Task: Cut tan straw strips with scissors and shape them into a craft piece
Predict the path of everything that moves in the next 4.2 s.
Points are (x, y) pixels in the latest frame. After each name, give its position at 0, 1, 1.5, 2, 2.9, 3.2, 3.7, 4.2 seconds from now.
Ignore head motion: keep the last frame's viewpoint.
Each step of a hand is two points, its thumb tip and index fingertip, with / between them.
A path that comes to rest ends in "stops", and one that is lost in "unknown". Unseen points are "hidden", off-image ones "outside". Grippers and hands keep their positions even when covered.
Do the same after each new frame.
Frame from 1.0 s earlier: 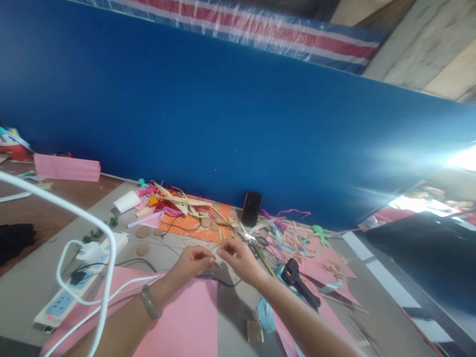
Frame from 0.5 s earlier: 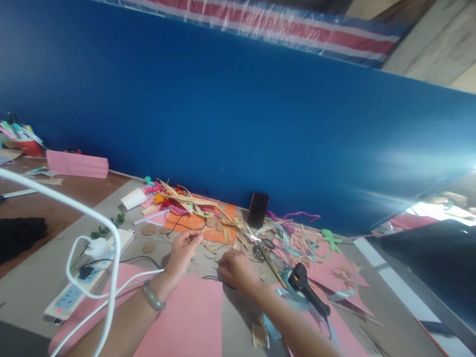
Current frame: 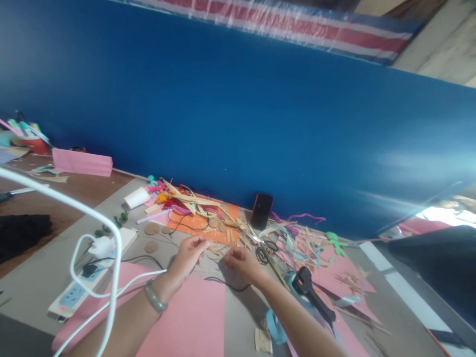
tan straw craft piece: (211, 239) (208, 234) (214, 243) (215, 248) (219, 252) (219, 252) (221, 252) (223, 253)
short tan straw strip: hidden (216, 247) (223, 242) (219, 248) (222, 251) (225, 250) stops
left hand: (211, 242)/(210, 244) (207, 237)/(205, 240) (213, 243)/(209, 246) (217, 247)/(212, 247) (221, 251)/(215, 254) (218, 249)/(214, 252) (222, 256)/(216, 251) (223, 259)/(221, 258)
right hand: (227, 258)/(226, 262) (220, 251)/(220, 256) (223, 247)/(224, 231) (214, 255)/(218, 235) (221, 250)/(222, 251) (227, 242)/(228, 245) stops

